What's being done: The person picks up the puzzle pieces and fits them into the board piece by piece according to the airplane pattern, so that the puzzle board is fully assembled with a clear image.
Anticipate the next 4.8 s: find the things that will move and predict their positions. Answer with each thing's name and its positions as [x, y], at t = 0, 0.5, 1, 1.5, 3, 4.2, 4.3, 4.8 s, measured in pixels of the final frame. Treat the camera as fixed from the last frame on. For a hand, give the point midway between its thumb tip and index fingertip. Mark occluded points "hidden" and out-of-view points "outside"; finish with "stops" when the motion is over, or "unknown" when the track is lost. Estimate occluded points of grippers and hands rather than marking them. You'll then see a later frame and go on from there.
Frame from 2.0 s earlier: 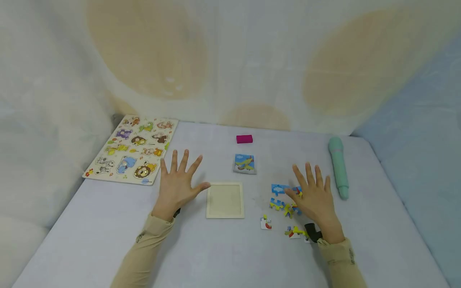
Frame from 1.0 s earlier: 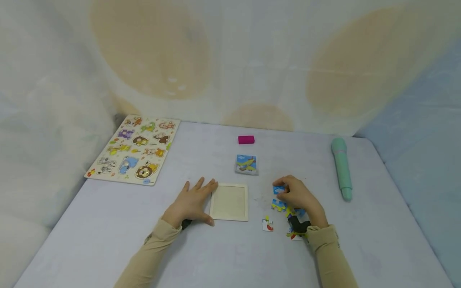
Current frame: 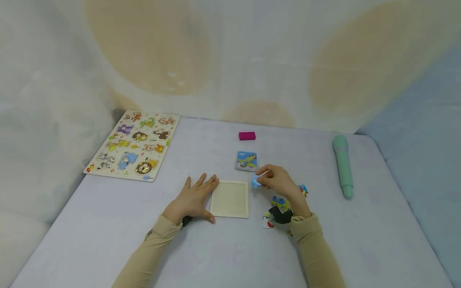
blue sky corner puzzle piece with cloud: [256, 182] [219, 188] stops
blue sky edge puzzle piece: [290, 188] [290, 188] [290, 188] [290, 188] [256, 180] [227, 187] stops
right hand: [259, 178] [222, 184] [222, 183] [244, 176] [261, 178] [230, 189] stops

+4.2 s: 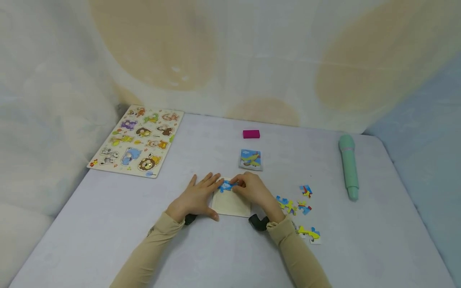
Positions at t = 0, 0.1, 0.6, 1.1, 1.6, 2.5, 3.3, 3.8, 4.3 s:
puzzle piece with red airplane tail: [306, 190] [306, 190] [306, 190] [307, 190] [308, 190] [288, 186] [246, 188] stops
right hand: [232, 187] [233, 188] [234, 187] [288, 173] [308, 187] [290, 183] [247, 185] stops

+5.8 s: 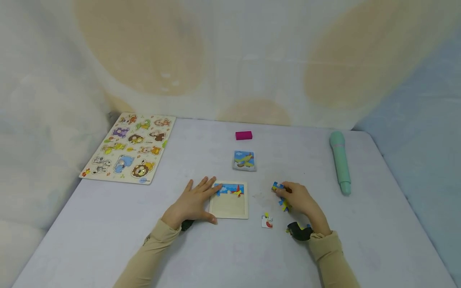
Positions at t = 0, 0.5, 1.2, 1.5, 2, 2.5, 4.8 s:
blue and yellow edge puzzle piece: [278, 188] [253, 188] [220, 196] stops
puzzle piece with yellow fuselage: [285, 206] [285, 206] [285, 206] [285, 206] [285, 206] hidden [231, 199]
right hand: [279, 194] [254, 188] [224, 193] [223, 196] [221, 197] [244, 185] [234, 192]

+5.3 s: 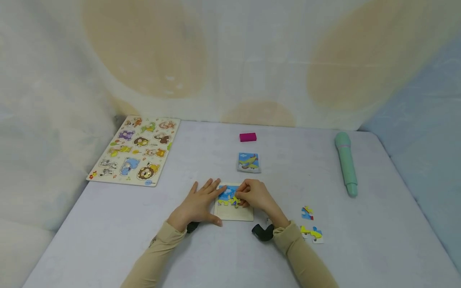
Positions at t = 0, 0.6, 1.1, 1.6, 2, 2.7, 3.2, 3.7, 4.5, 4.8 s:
blue puzzle piece with yellow and red tips: [308, 213] [308, 213] [308, 213] [308, 213] [308, 213] [307, 213] [271, 199] [245, 202] stops
right hand: [237, 195] [237, 195] [236, 197] [244, 191] [288, 187] [306, 211] [270, 195] [243, 200] [243, 199] [250, 197]

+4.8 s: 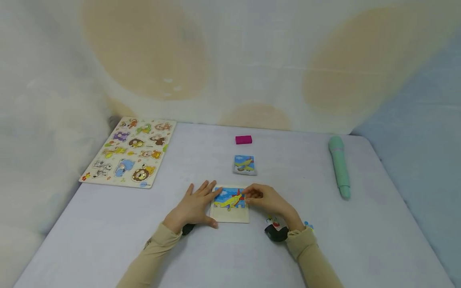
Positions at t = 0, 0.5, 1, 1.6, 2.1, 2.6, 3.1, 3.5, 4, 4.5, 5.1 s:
white puzzle piece with red airplane nose: [274, 223] [274, 220] [275, 220] [271, 211] [233, 203] [219, 212] stops
yellow, red and white puzzle piece: [295, 233] [295, 233] [295, 233] [295, 233] [295, 233] [295, 233] [295, 233] [295, 233] [295, 233] [295, 227] [271, 198]
right hand: [246, 198] [273, 215] [275, 219] [270, 206] [236, 201] [223, 210] [222, 210] [229, 207] [287, 213] [294, 225] [270, 199]

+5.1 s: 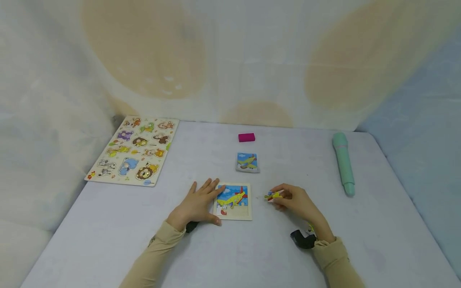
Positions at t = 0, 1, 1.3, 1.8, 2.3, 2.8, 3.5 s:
yellow, red and white puzzle piece: [274, 196] [233, 208] stops
corner puzzle piece with yellow wing: [313, 228] [313, 228] [313, 228] [313, 228] [315, 228] [312, 217] [243, 205]
right hand: [273, 197] [235, 209] [235, 205] [295, 197] [315, 223] [307, 214] [247, 201]

